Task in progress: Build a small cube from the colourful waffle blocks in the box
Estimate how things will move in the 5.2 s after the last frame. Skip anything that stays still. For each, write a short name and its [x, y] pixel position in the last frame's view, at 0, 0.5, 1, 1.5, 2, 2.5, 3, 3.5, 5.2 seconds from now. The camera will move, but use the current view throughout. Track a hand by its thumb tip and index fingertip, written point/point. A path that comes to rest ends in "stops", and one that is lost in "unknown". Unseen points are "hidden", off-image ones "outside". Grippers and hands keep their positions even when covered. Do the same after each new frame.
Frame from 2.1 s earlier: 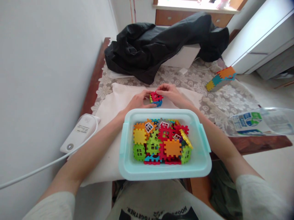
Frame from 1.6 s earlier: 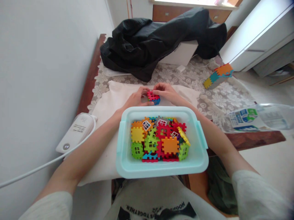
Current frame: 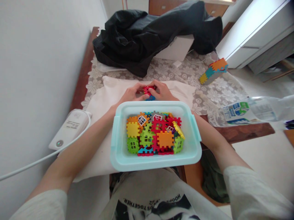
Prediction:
red waffle block with window: [149, 90] [150, 90] [150, 89] [150, 90] [150, 92] [150, 93] [148, 95] [145, 89] [147, 96]
left hand: [151, 98]/[148, 88] [150, 97]/[149, 88] [149, 95]/[148, 87] [150, 93]/[147, 89] [149, 91]/[146, 90] [149, 90]/[144, 91] [149, 92]/[142, 88] [150, 98]/[145, 86] [150, 105]/[149, 96]
right hand: [148, 90]/[148, 90] [147, 94]/[148, 90] [147, 94]/[148, 90] [145, 95]/[147, 91] [145, 100]/[145, 91] [146, 100]/[145, 92] [146, 103]/[144, 92] [146, 97]/[144, 85] [152, 129]/[144, 127]

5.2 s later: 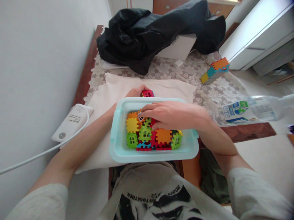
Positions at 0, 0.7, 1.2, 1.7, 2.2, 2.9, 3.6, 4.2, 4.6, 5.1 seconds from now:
partly built waffle block cube: [147, 94] [149, 95] [150, 95] [149, 93] [150, 94] [149, 94] [146, 83] [146, 90] [147, 92] [148, 92]
red waffle block with window: [147, 94] [149, 95] [150, 95] [150, 92] [150, 94] [146, 89] [142, 83] hidden hidden hidden
red waffle block with opening: hidden hidden hidden [161, 75] [152, 86] [152, 90] [154, 77] [150, 78] [152, 81] [151, 89]
left hand: [151, 102]/[150, 94] [150, 103]/[152, 93] [150, 103]/[155, 93] [150, 102]/[152, 89] [150, 99]/[150, 92] [152, 99]/[150, 91] [151, 90]/[143, 79] [151, 96]/[148, 85] [151, 98]/[149, 89] [152, 97]/[146, 90]
right hand: [152, 125]/[143, 122] [153, 120]/[149, 125] [154, 122]/[153, 126] [153, 71]/[163, 68] [153, 93]/[156, 89] [153, 96]/[152, 89] [155, 82]/[153, 78] [151, 80]/[146, 73] [149, 88]/[144, 82] [148, 94]/[145, 88]

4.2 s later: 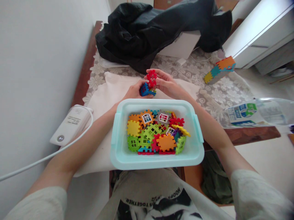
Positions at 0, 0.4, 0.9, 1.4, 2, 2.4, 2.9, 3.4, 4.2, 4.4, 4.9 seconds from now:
red waffle block with opening: [152, 78] [153, 81] [152, 89] [153, 92] [152, 92] [151, 92] [152, 90] stops
left hand: [152, 97]/[149, 85] [152, 99]/[151, 89] [153, 97]/[147, 90] [148, 99]/[147, 91] [148, 98]/[148, 91] [148, 99]/[148, 90] [149, 90]/[145, 85] [151, 89]/[145, 87] [151, 90]/[149, 88] stops
right hand: [153, 80]/[147, 73] [151, 89]/[146, 82] [149, 95]/[146, 88] [147, 99]/[147, 93] [148, 99]/[146, 94] [148, 98]/[146, 94] [149, 97]/[150, 91] [149, 96]/[149, 93] [148, 98]/[149, 89] stops

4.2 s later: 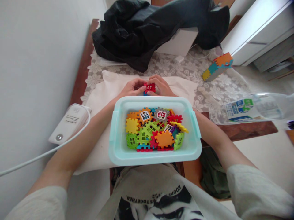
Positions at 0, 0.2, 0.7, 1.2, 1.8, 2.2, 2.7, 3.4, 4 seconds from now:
left hand: [148, 88]/[147, 86] [149, 89]/[147, 85] [148, 86]/[146, 84] [150, 87]/[145, 86] [150, 88]/[142, 89] [150, 90]/[146, 84] [152, 93]/[147, 84] [148, 95]/[147, 83] [146, 90]/[143, 92]
right hand: [146, 95]/[147, 87] [147, 96]/[147, 88] [147, 96]/[147, 88] [147, 94]/[148, 88] [150, 84]/[150, 82] [150, 84]/[150, 83] [150, 90]/[150, 85] [149, 96]/[148, 82] [147, 93]/[147, 90]

